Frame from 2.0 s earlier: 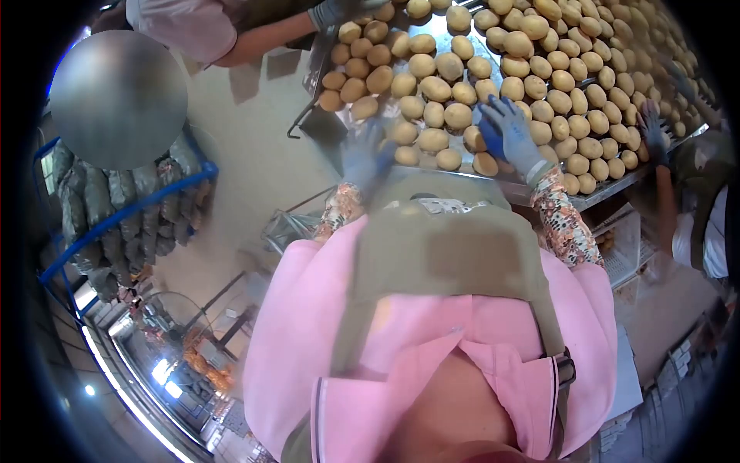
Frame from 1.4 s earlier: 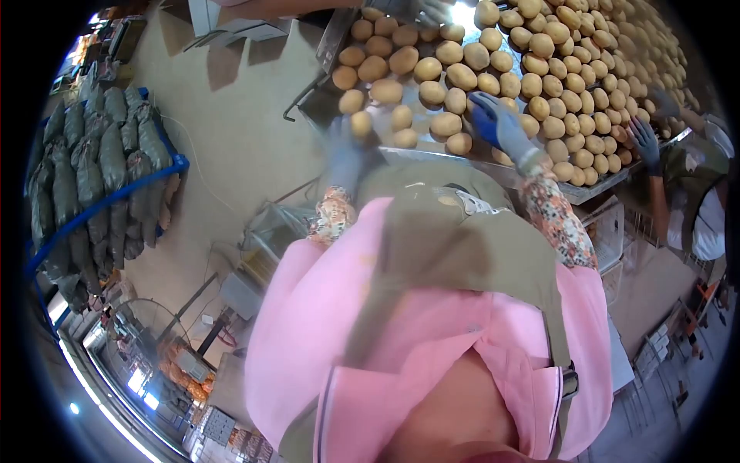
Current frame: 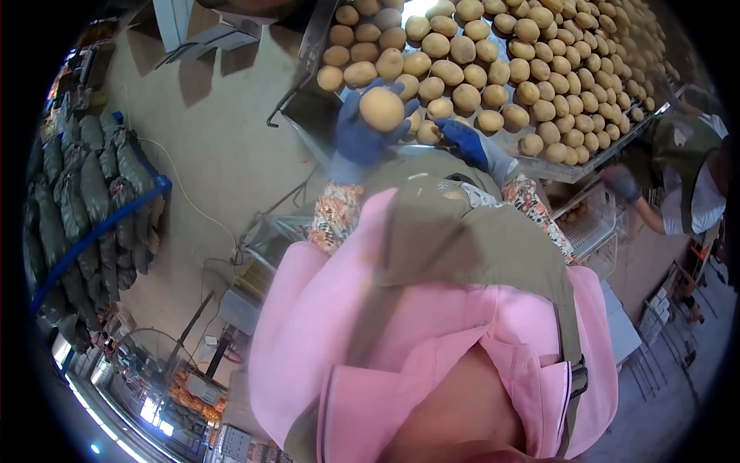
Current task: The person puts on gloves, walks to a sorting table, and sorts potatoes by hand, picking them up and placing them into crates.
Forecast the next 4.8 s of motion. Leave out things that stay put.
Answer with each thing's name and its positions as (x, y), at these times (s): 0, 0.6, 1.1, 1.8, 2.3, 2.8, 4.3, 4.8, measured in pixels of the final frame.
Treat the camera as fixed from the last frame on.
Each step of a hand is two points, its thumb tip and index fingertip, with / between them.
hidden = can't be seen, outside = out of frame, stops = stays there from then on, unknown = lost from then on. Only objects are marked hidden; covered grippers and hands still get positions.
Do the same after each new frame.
large round yellow potato: (382, 109) (487, 100) (456, 110) (518, 146) hidden hidden hidden hidden
left hand: (356, 96)/(385, 79) (436, 114)/(437, 88) (418, 91)/(414, 68) (447, 96)/(444, 72) (424, 110)/(423, 84) (411, 126)/(392, 92) (360, 111)/(349, 92) (385, 122)/(364, 96)
right hand: (448, 126)/(435, 123) (477, 112)/(486, 91) (462, 112)/(455, 110) (514, 155)/(511, 143) (524, 169)/(525, 155) (497, 151)/(495, 137) (450, 139)/(449, 126) (502, 117)/(502, 107)

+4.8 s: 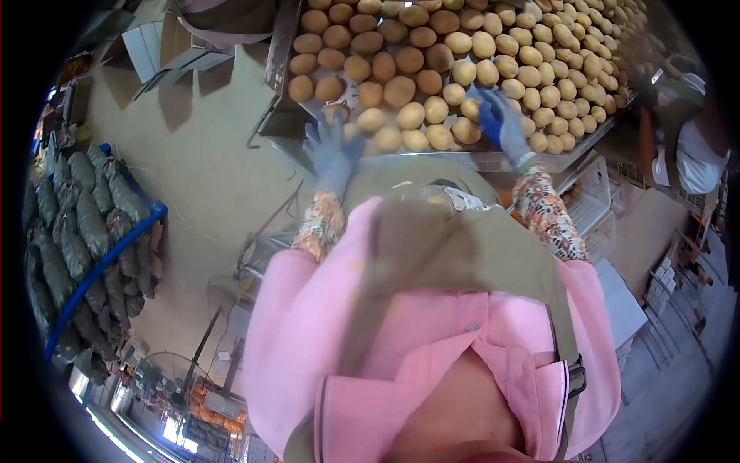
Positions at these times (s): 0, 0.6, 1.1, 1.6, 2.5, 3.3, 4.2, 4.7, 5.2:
oval yellow potato: hidden hidden (485, 128) (475, 117) hidden hidden hidden hidden hidden
left hand: (360, 135)/(336, 111) (383, 112)/(363, 85) (338, 94)/(310, 76) (369, 135)/(356, 111) (322, 119)/(297, 105) (344, 95)/(314, 76) (383, 110)/(367, 87) (346, 130)/(333, 115) (351, 152)/(325, 126)
right hand: (478, 115)/(478, 104) (415, 129)/(404, 118) (425, 140)/(421, 122) (477, 120)/(482, 100) (420, 145)/(409, 132) (409, 135)/(399, 127) (404, 148)/(388, 137) (428, 162)/(414, 148) (472, 137)/(469, 124)

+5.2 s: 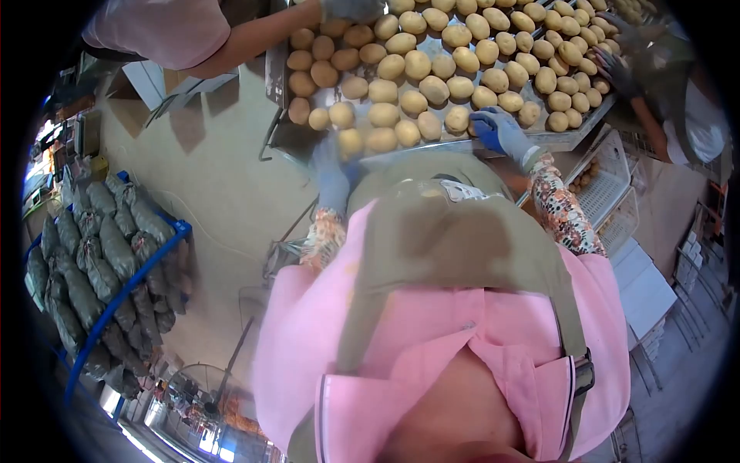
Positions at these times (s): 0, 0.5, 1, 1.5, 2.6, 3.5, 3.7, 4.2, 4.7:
left hand: (359, 154)/(330, 132) (363, 144)/(340, 124) (357, 60)/(329, 44) (351, 128)/(338, 115) (381, 69)/(357, 50) (371, 144)/(349, 123) (348, 144)/(325, 127) (373, 74)/(354, 51) (363, 128)/(343, 102)
right hand: (476, 125)/(471, 111) (424, 113)/(420, 106) (417, 113)/(414, 107) (471, 106)/(477, 103) (402, 101)/(395, 92) (457, 105)/(454, 89) (475, 132)/(472, 112) (448, 78)/(445, 63) (538, 60)/(549, 55)

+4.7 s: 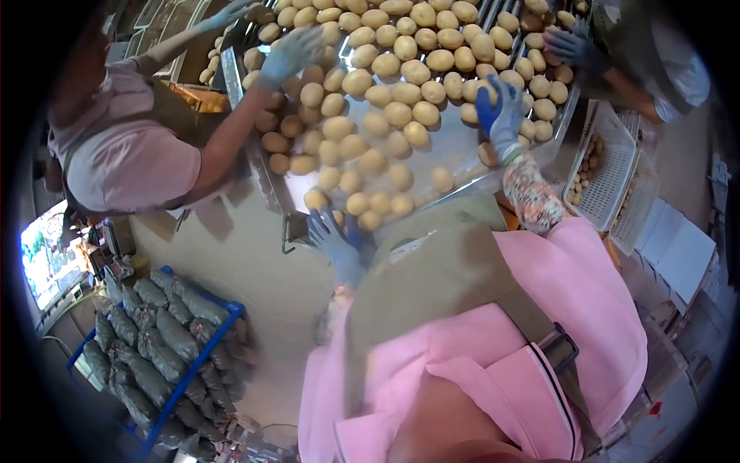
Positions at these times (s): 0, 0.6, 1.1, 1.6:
left hand: (350, 217)/(325, 203) (390, 199)/(358, 174) (353, 232)/(324, 229) (407, 208)/(395, 183)
right hand: (481, 90)/(491, 77) (446, 61)/(455, 42) (418, 168)/(411, 147) (425, 166)/(428, 138)

